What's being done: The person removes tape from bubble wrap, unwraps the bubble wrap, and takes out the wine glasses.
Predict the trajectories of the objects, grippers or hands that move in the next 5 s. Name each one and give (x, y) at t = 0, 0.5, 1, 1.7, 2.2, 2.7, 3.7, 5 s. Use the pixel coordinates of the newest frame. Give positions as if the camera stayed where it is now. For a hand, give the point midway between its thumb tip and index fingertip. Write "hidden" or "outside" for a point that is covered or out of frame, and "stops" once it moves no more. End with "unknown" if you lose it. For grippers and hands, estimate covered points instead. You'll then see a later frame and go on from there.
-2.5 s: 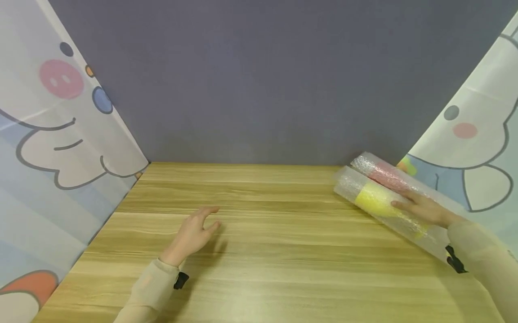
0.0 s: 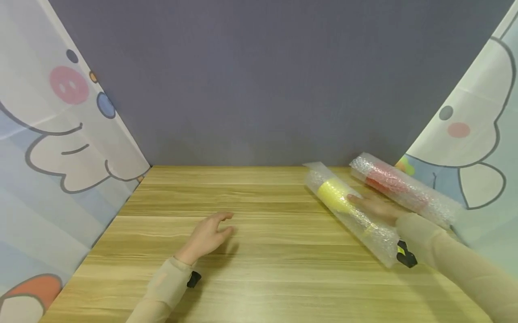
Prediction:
yellow wine glass: (340, 200) (323, 201) (307, 203) (299, 201) (298, 202) (298, 200) (294, 200) (278, 199)
bubble wrap sheet around yellow glass: (351, 213) (334, 214) (320, 216) (311, 216) (312, 216) (312, 216) (302, 219) (283, 218)
left hand: (231, 224) (241, 220) (280, 210) (290, 198) (290, 196) (288, 194) (285, 194) (271, 195)
right hand: (357, 197) (339, 199) (323, 201) (313, 200) (312, 203) (318, 204) (304, 207) (283, 210)

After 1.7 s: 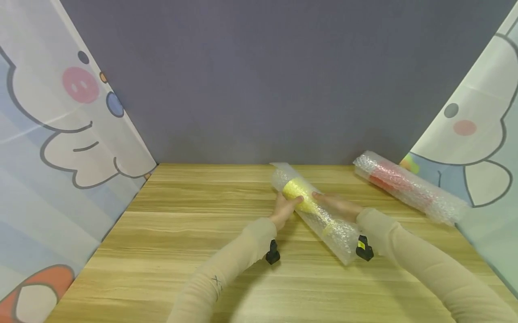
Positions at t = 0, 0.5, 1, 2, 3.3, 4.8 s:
yellow wine glass: (302, 197) (301, 198) (301, 196) (297, 196) (281, 196) (282, 189)
bubble wrap sheet around yellow glass: (314, 212) (315, 212) (315, 212) (305, 216) (286, 214) (286, 207)
left hand: (294, 195) (293, 193) (292, 191) (289, 191) (274, 192) (273, 178)
right hand: (316, 197) (315, 200) (321, 200) (307, 204) (286, 207) (289, 199)

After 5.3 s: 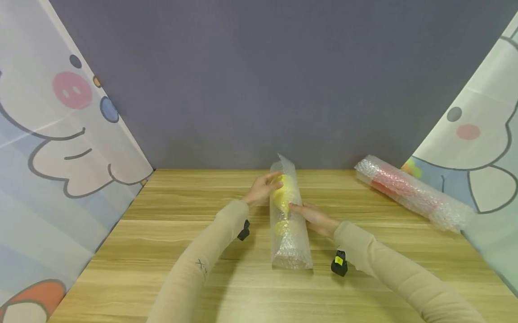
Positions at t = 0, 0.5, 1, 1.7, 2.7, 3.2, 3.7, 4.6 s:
left hand: (282, 178) (288, 184) (288, 187) (286, 191) stops
right hand: (290, 208) (291, 207) (290, 207) (292, 208) (287, 192) (282, 196) (285, 195) (288, 197)

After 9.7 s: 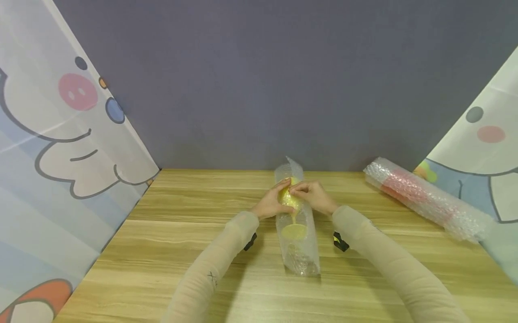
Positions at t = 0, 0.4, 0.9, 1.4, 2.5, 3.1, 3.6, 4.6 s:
bubble wrap sheet around yellow glass: (296, 219) (295, 219) (296, 219) (296, 219) (296, 219) (296, 219) (296, 219) (307, 223)
right hand: (290, 195) (287, 201) (287, 201) (288, 199) (291, 192) (294, 188) (298, 187) (317, 195)

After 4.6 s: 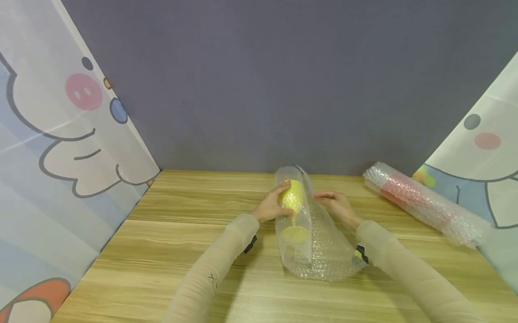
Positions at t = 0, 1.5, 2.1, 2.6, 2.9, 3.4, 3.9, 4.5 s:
right hand: (318, 198) (343, 202) (348, 202) (349, 187) (330, 188) (318, 209) (317, 217) (318, 222)

